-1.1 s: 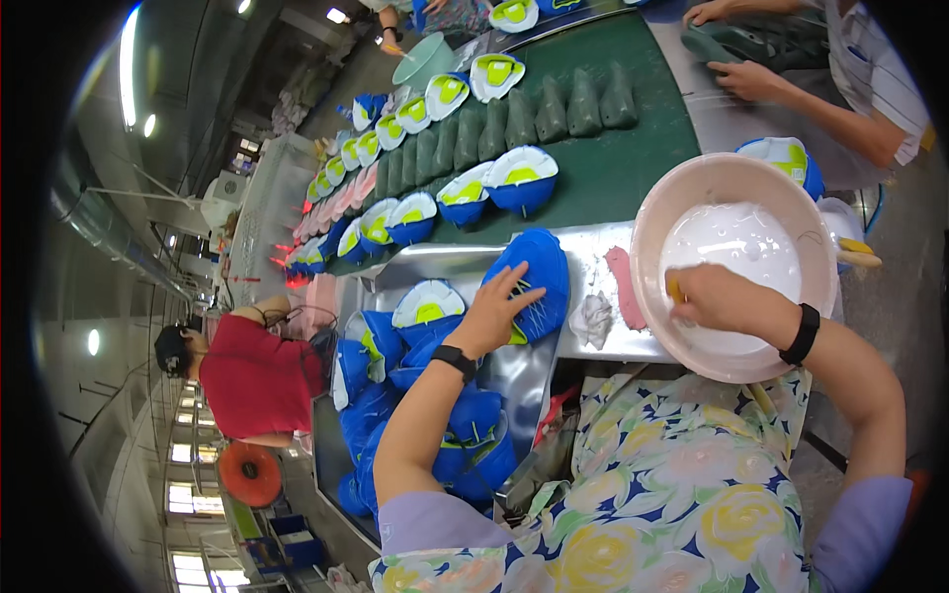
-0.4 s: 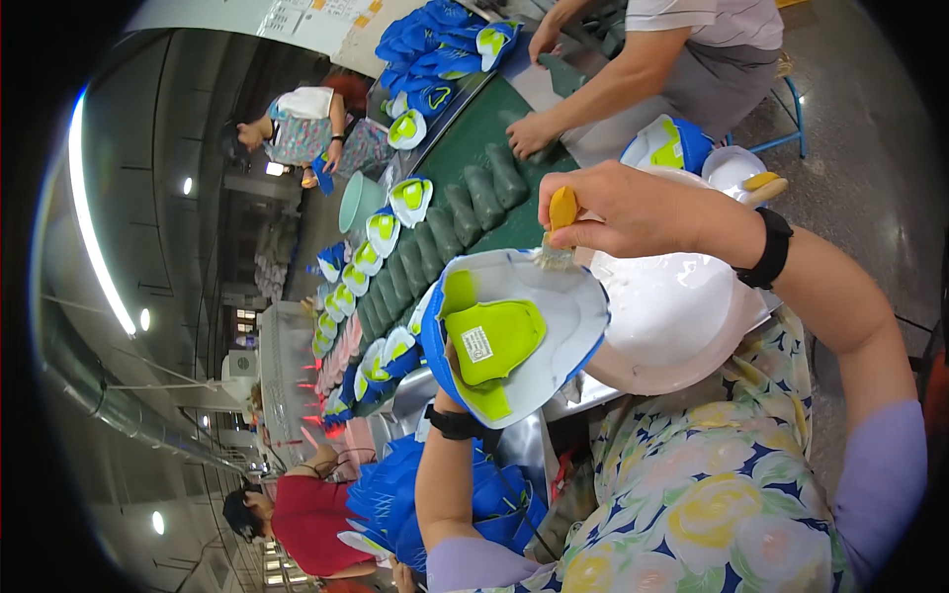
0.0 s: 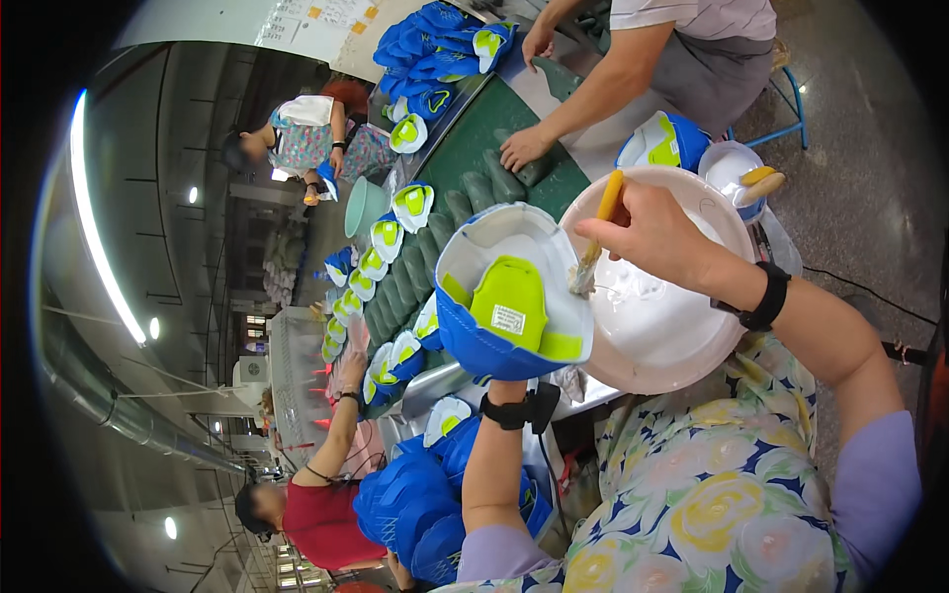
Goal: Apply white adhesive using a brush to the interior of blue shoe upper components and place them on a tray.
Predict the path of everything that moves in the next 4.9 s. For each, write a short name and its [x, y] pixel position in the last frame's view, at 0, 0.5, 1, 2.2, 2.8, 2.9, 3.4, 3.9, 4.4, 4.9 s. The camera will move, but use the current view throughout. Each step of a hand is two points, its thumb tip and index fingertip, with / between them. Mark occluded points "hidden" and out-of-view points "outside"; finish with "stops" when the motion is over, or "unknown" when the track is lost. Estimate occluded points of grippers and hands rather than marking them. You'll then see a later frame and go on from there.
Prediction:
yellow-handled brush: [599, 230] [598, 251] [532, 306] [585, 242] [674, 249] [677, 251] [673, 284] [671, 304] [667, 306] [672, 295]
blue shoe upper with white and lime lining: [512, 294] [490, 295] [563, 371] [549, 326] [485, 286] [472, 293] [459, 311] stops
left hand: [498, 303]/[501, 278] [447, 297]/[464, 273] [517, 363]/[556, 310] [504, 316]/[517, 291] [484, 312]/[461, 301] [467, 327]/[446, 314] [505, 432]/[482, 409] [445, 443]/[424, 431] [489, 439]/[498, 420] [510, 472]/[511, 437]
right hand: [584, 231]/[607, 226] [592, 259]/[596, 246] [540, 327]/[535, 303] [579, 258]/[592, 235] [676, 238]/[676, 228] [678, 238]/[678, 229] [677, 275]/[672, 260] [676, 294]/[669, 279] [672, 302]/[666, 286] [675, 294]/[670, 277]

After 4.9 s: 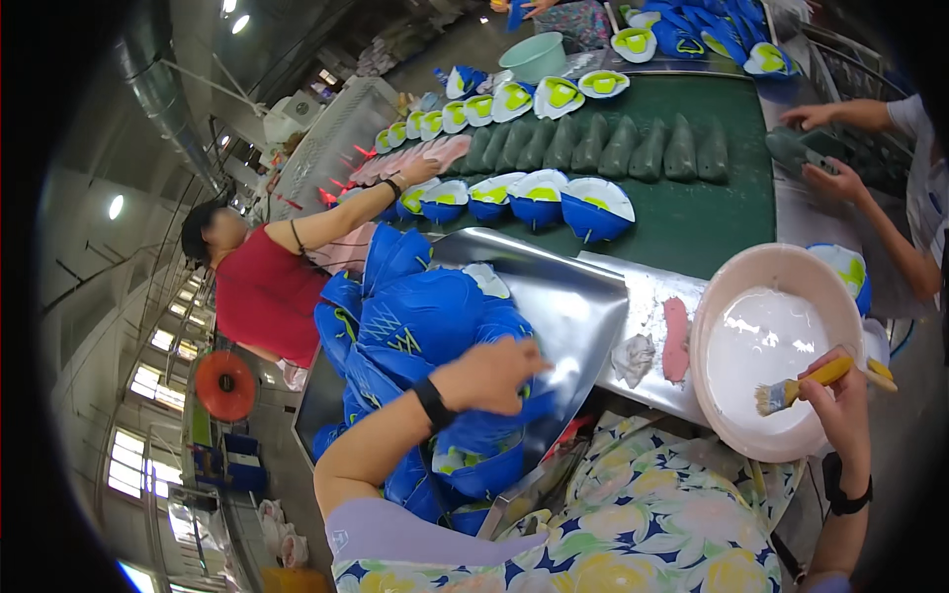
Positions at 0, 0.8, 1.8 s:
yellow-handled brush: [802, 384] [799, 341] [821, 340]
blue shoe upper with white and lime lining: hidden [650, 332] [594, 197]
left hand: [516, 400]/[546, 367] [617, 373]/[658, 343] [564, 194]/[578, 175]
right hand: [805, 386]/[812, 371] [795, 341]/[802, 334] [814, 353]/[819, 343]

